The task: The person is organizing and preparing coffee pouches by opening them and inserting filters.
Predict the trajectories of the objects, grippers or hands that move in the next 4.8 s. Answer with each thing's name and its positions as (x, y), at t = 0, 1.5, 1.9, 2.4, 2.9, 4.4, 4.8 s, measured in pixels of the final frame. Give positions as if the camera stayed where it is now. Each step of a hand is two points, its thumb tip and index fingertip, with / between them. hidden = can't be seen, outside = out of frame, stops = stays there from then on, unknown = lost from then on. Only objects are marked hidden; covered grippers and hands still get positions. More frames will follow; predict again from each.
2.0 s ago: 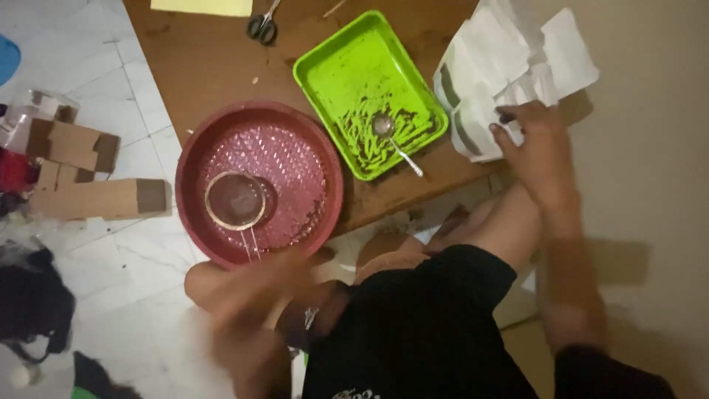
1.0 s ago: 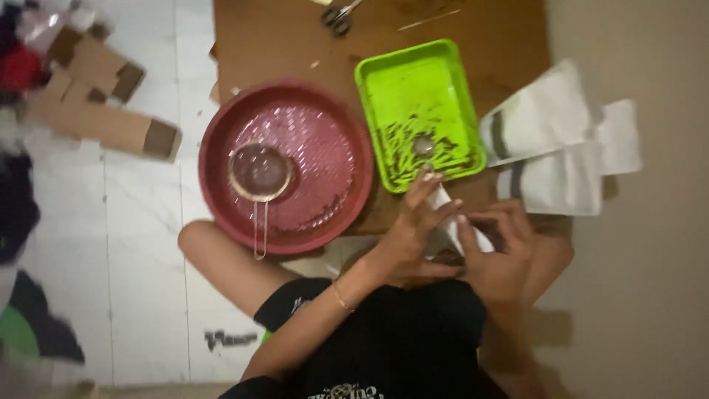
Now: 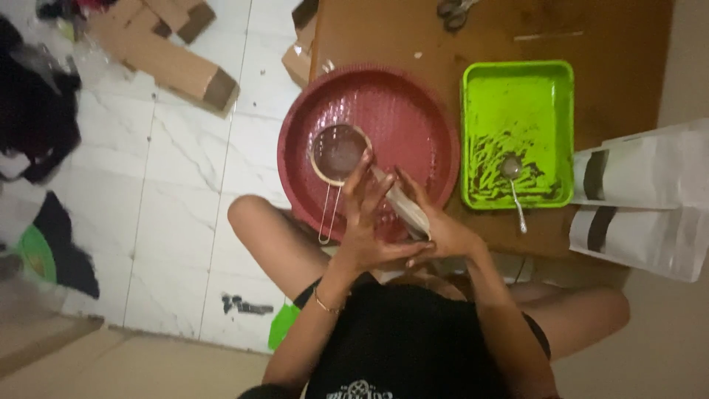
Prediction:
white stand-up coffee pouch with window: (403, 206) (392, 237) (403, 215) (432, 198) (464, 180) (420, 152) (420, 155)
left hand: (432, 246)/(393, 181) (384, 234)/(384, 225) (393, 200)/(399, 199) (384, 171)/(371, 153) (428, 210)/(413, 143) (396, 150)/(401, 150) (389, 150)/(394, 150)
right hand: (400, 275)/(397, 168) (433, 222)/(419, 208) (433, 257)/(417, 160) (433, 221)/(430, 201) (422, 164)/(451, 179) (458, 169)/(451, 162) (466, 161)/(458, 155)

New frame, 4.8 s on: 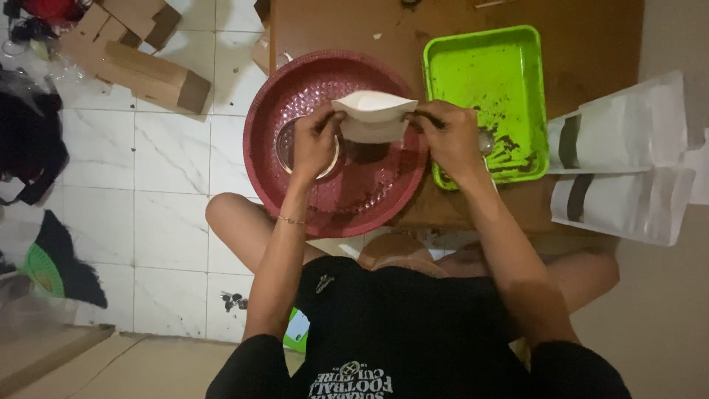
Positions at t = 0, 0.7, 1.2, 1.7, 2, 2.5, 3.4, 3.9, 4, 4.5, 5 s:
white stand-up coffee pouch with window: (373, 115) (361, 119) (364, 122) (359, 119) (353, 125) (354, 123) (367, 123) (354, 121) (351, 123) (362, 134) (363, 137)
left hand: (343, 114)/(349, 114) (331, 125)/(336, 128) (334, 127)/(339, 128) (329, 130)/(335, 126) (324, 132)/(325, 126) (327, 130)/(330, 129) (342, 134)/(327, 105) (329, 137)/(335, 126) (320, 136)/(328, 127) (329, 147)/(345, 134) (331, 177)/(346, 143)
right hand: (417, 116)/(409, 110) (408, 109)/(405, 101) (402, 118)/(397, 108) (398, 124)/(392, 112) (406, 112)/(407, 96) (398, 119)/(399, 104) (400, 133)/(399, 126) (417, 110)/(412, 85) (434, 87)/(442, 43) (411, 107)/(390, 128) (395, 156)/(394, 147)

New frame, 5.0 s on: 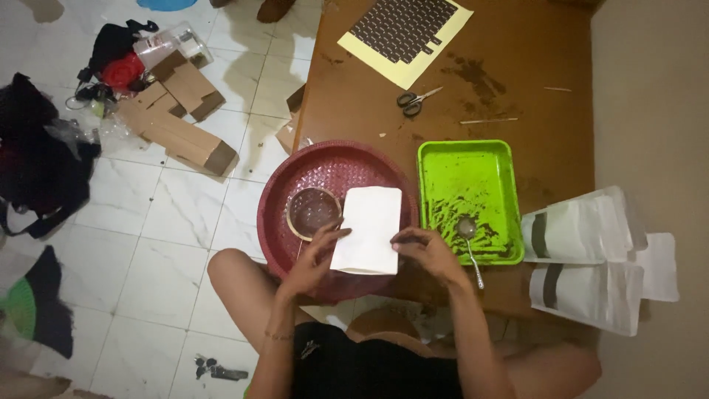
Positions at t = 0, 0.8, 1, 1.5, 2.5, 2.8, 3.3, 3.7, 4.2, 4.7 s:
white stand-up coffee pouch with window: (368, 229) (355, 227) (355, 226) (335, 244) (316, 224) (317, 233) (383, 212) (458, 204) (537, 195) (512, 208)
left hand: (335, 262)/(352, 233) (388, 264)/(338, 222) (390, 274)/(341, 217) (342, 280)/(313, 229) (306, 262)/(297, 204) (333, 271)/(306, 212) (420, 267)/(369, 197) (414, 302)/(409, 246) (398, 328)/(399, 293) (434, 341)/(440, 313)
right hand: (394, 250)/(394, 241) (380, 276)/(380, 250) (376, 276)/(382, 243) (456, 162)/(453, 149) (471, 351)/(468, 325) (454, 285)/(462, 255) (444, 239)/(443, 227) unknown

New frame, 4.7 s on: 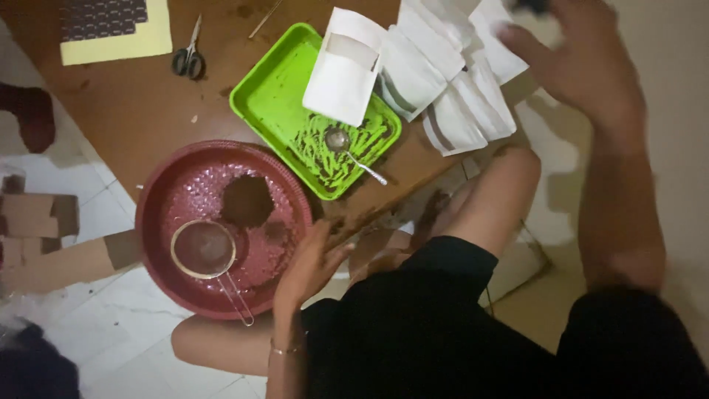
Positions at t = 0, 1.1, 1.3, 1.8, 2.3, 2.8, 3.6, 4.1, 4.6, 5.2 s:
white stand-up coffee pouch with window: (456, 120) (455, 119) (450, 118) (453, 203) (270, 348) outside outside outside (197, 315) (164, 337)
left hand: (352, 247)/(344, 219) (447, 141)/(458, 115) (444, 133)/(454, 113) (458, 173)/(477, 164) (328, 325)/(328, 327) outside (215, 394)/outside outside/(193, 326) (255, 319)/(200, 290) (200, 300)/(173, 309)
right hand: (498, 46)/(515, 3) (464, 147)/(474, 131) (466, 147)/(473, 131) (501, 180)/(486, 150) (369, 277)/(350, 275) outside (302, 361)/(285, 366) (278, 307)/(250, 321) (178, 215)/(176, 191) (277, 305)/(250, 268)

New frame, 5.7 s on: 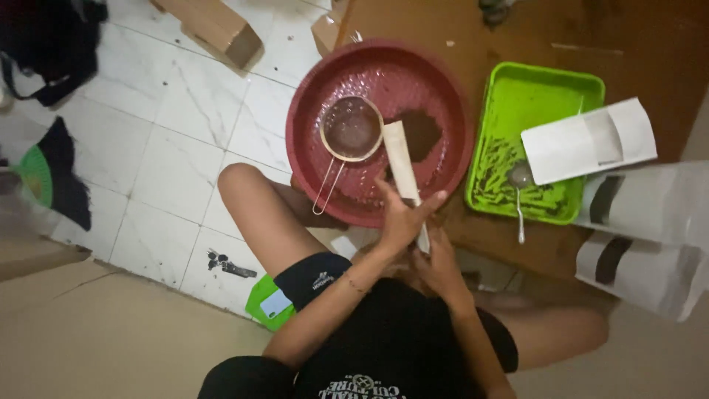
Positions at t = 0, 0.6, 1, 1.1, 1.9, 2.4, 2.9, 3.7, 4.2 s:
white stand-up coffee pouch with window: (404, 181) (462, 173) (451, 160) (443, 160) (428, 158) (424, 162) (422, 166) (425, 180) (429, 177)
left hand: (449, 196)/(382, 169) (422, 155)/(420, 123) (425, 145)/(433, 139) (414, 146)/(422, 142) (392, 167)/(395, 154) (389, 166)/(394, 176) (384, 170)/(393, 172) (396, 175)/(405, 174) (391, 173)/(403, 157)
right hand: (416, 248)/(421, 212) (505, 204)/(507, 187) (498, 163)/(499, 150) (494, 159)/(494, 144) (459, 150)/(454, 141) (455, 151)/(454, 140) (455, 153)/(453, 141) (445, 167)/(446, 165) (464, 157)/(463, 147)

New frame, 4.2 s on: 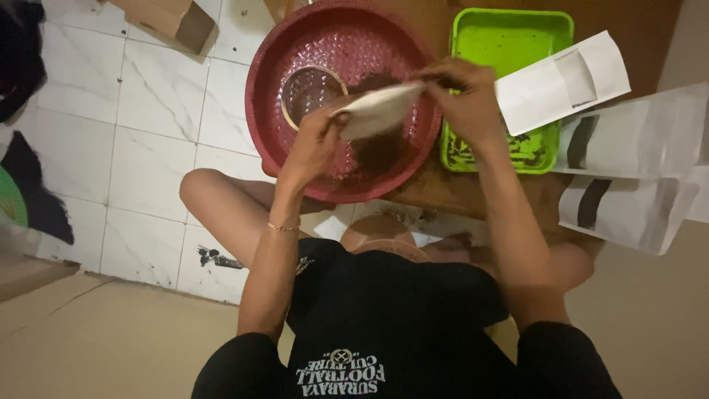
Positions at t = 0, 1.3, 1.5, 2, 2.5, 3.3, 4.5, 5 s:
white stand-up coffee pouch with window: (378, 110) (376, 106) (386, 91) (389, 57) (418, 54) (555, 63) stops
left hand: (344, 117)/(355, 98) (349, 116)/(359, 91) (340, 108)/(343, 81) (343, 89)/(347, 85) (338, 101)/(331, 73) (531, 189)/(553, 164) (597, 174)/(663, 157) (603, 164)/(645, 144)
right hand: (418, 85)/(414, 73) (410, 89)/(401, 80) (433, 75)/(431, 66) (416, 97)/(419, 82) (441, 91)/(441, 91) (603, 260)/(614, 251) (593, 272)/(604, 266) (582, 268)/(595, 259)

